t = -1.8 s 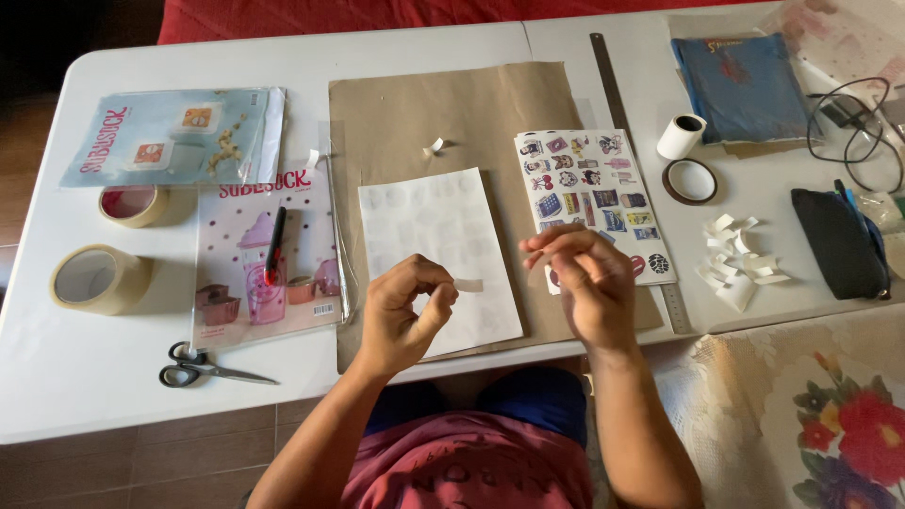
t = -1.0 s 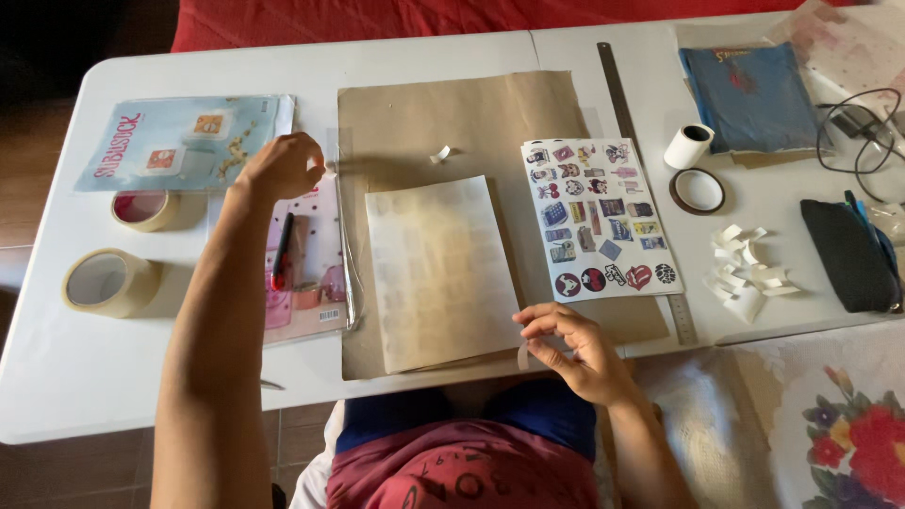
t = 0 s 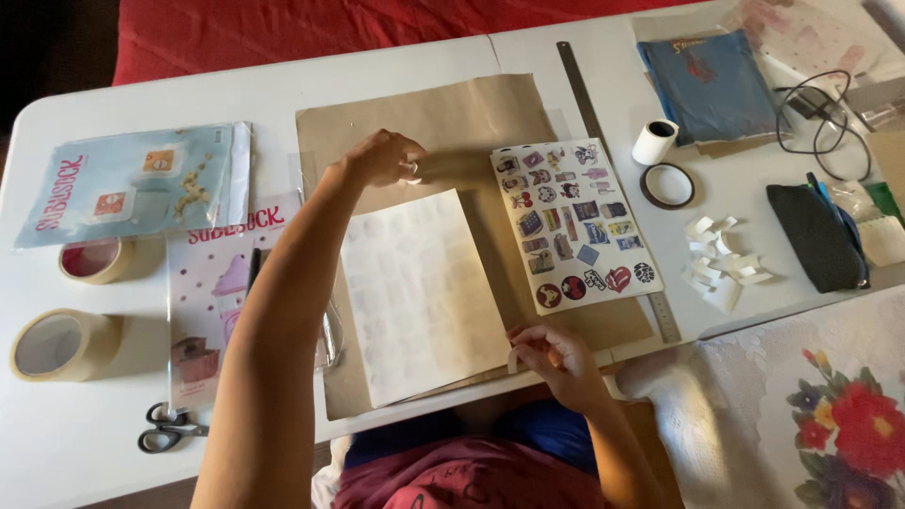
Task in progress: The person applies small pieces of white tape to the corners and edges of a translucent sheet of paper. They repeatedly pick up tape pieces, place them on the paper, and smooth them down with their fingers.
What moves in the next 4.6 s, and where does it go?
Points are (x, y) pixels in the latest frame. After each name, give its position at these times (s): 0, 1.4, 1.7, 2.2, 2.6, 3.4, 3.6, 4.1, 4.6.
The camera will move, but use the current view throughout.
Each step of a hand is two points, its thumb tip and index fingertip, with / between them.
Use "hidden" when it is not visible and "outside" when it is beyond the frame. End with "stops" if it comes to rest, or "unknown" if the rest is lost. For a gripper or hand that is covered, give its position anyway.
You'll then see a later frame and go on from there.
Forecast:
translucent white paper sheet: (423, 294) (423, 294) (423, 294) (419, 293) (419, 292) (419, 292) (416, 291) (420, 280) (431, 254)
small piece of white tape: (512, 361) (519, 332) (497, 298) (462, 349) (458, 346) (463, 349) (463, 348) (476, 306) (526, 273)
white tape backing strip: (412, 160) (263, 117) stops
curled white paper scrap: (410, 175) (280, 122) stops
left hand: (413, 174)/(426, 156) (314, 147)/(320, 155) (369, 264)/(351, 237) (416, 243)/(395, 200) (419, 244)/(393, 208) (364, 221)/(340, 211) (363, 216)/(352, 212) (355, 226)/(358, 221) (363, 250)/(363, 231)
right hand: (514, 348)/(508, 344) (532, 324)/(526, 324) (506, 287)/(503, 280) (464, 342)/(471, 319) (459, 340)/(471, 316) (464, 340)/(469, 319) (465, 337)/(470, 319) (480, 292)/(477, 279) (518, 259)/(491, 232)

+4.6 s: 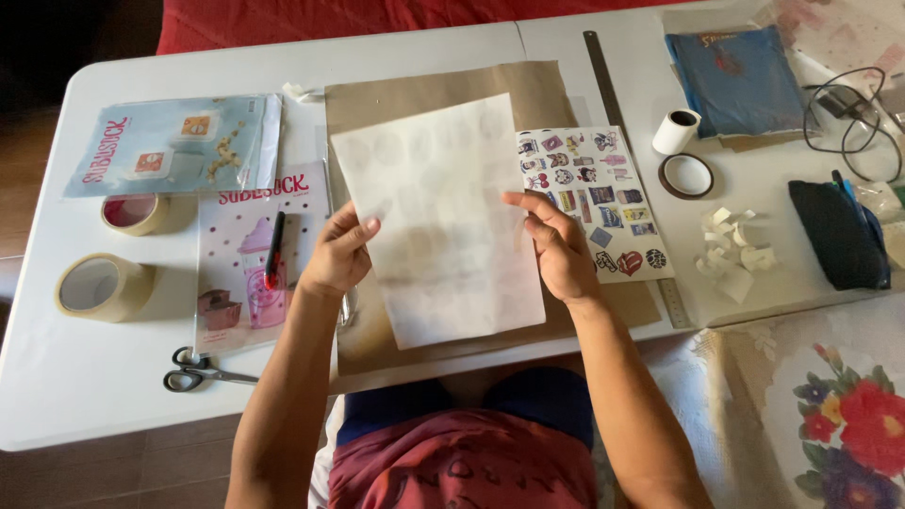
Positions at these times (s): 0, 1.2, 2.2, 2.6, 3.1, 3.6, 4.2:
translucent white paper sheet: (445, 223) (440, 175) (439, 181) (441, 185) (448, 191) stops
small piece of white tape: (536, 247) (559, 211) (562, 215) (568, 214) (577, 211) (566, 218) (561, 227)
left hand: (380, 217)/(381, 199) (419, 222)/(410, 218) (429, 239)/(420, 233) (433, 241)/(425, 240) (433, 247)/(429, 239) (425, 273)/(425, 266) (437, 262)/(438, 253)
right hand: (529, 232)/(504, 206) (570, 211)/(556, 210) (578, 216)/(564, 211) (559, 228)/(559, 218) (555, 223)/(570, 207) (563, 224)/(575, 215) (558, 235)/(567, 220)

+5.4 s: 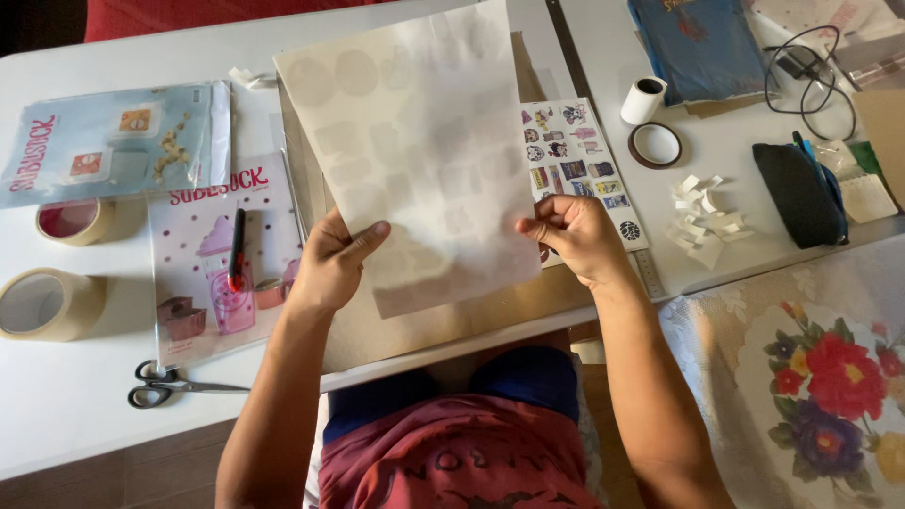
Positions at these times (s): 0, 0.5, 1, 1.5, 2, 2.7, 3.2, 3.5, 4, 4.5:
translucent white paper sheet: (417, 163) (427, 134) (423, 130) (417, 154) (472, 142) (465, 174) (457, 192) (444, 216) (436, 253) (423, 251)
left hand: (401, 217)/(400, 213) (388, 181)/(389, 169) (368, 210)/(361, 164) (361, 248)/(347, 175) (385, 267)/(382, 207) (336, 247)/(335, 223) (320, 234)/(309, 220) (313, 216)/(299, 201) (328, 205)/(311, 178) (330, 220)/(323, 220)
right hand: (517, 220)/(533, 229) (522, 199)/(530, 204) (516, 180)/(517, 185) (501, 189)/(505, 186) (539, 152)/(548, 148) (576, 154)/(590, 139) (586, 185)/(591, 186) (563, 208)/(576, 210) (521, 208)/(521, 219) (534, 215)/(539, 221)

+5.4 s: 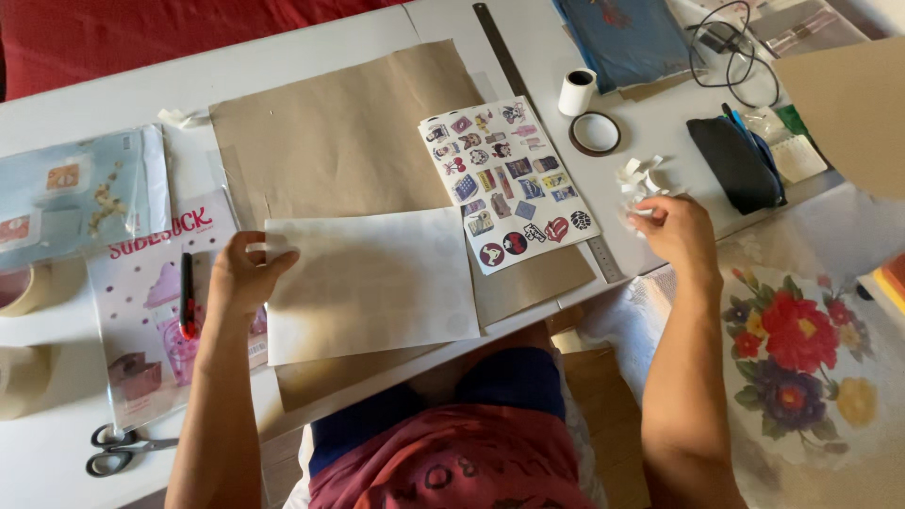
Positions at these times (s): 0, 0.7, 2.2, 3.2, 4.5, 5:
translucent white paper sheet: (371, 283) (374, 282) (343, 288) stops
small piece of white tape: (641, 211) (631, 210) (398, 254) (393, 242) (378, 239) (374, 242)
left hand: (298, 257)/(267, 238) (299, 257)/(263, 239) (397, 263)/(390, 247) (390, 258)/(393, 245) (385, 259)/(384, 244) (382, 261)/(388, 245)
right hand: (631, 221)/(638, 210) (617, 218)/(620, 204) (408, 258)/(401, 252) (396, 257)/(391, 254) stops

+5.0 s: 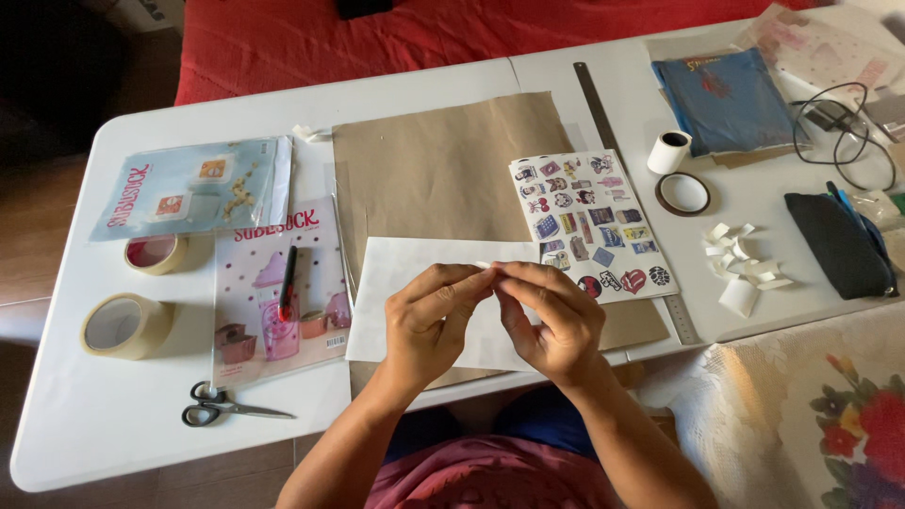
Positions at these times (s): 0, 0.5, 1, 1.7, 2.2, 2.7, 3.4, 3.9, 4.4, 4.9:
small piece of white tape: (484, 264) (482, 266) (483, 265) (485, 274) (488, 276) (485, 272) (528, 285) (515, 289) (535, 272) (535, 284)
left hand: (486, 282)/(498, 269) (488, 282)/(495, 270) (489, 287)/(497, 271) (480, 286)/(477, 256) (484, 287)/(473, 256) (478, 285)/(475, 257) (299, 167)/(297, 155) (286, 142)/(279, 131) (396, 269)/(355, 248) (409, 275)/(364, 250)
right hand: (498, 286)/(495, 281) (494, 287)/(493, 283) (497, 286)/(495, 285) (495, 284)/(490, 279) (497, 285)/(493, 280) (491, 290)/(489, 284) (556, 276)/(544, 273) (543, 283)/(530, 279) (547, 260)/(536, 258) (546, 272)/(543, 267)

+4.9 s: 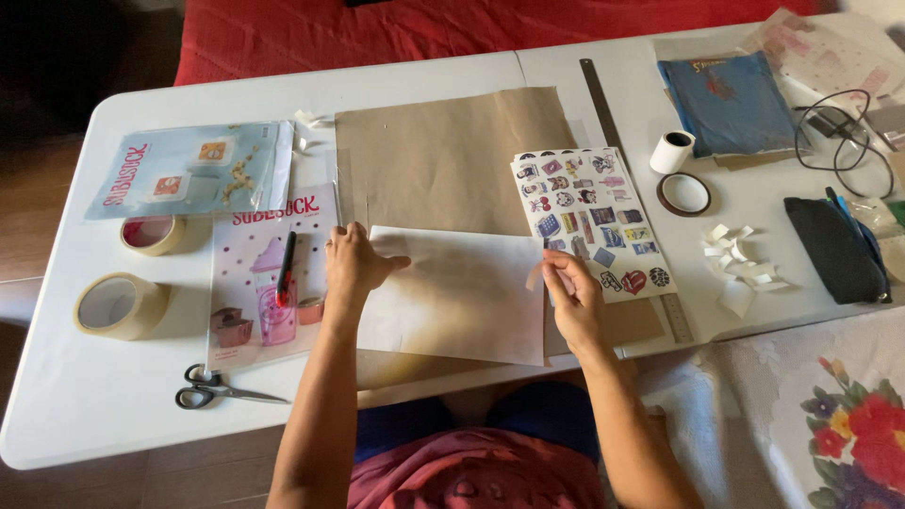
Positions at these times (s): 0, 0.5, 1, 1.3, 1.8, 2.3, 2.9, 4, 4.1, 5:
translucent white paper sheet: (450, 293) (450, 290) (447, 286) (449, 285) (459, 276) (456, 282) (463, 281) stops
small piece of white tape: (533, 277) (537, 267) (524, 262) (509, 265) (530, 250) (524, 194) (435, 194) (435, 198) stops
left hand: (408, 264)/(363, 238) (410, 268)/(366, 237) (409, 269)/(369, 236) (410, 267)/(369, 235) (395, 233)/(385, 228) (392, 239)/(389, 236) (402, 228)/(401, 230) stops
right hand: (545, 265)/(542, 261) (549, 257)/(542, 247) (533, 253)/(529, 251) (513, 254)/(514, 254) (545, 243)/(538, 244) (537, 184)/(530, 181) (441, 181)/(435, 184) (446, 188)/(430, 191) (444, 190)/(427, 192) (434, 220)/(426, 171)

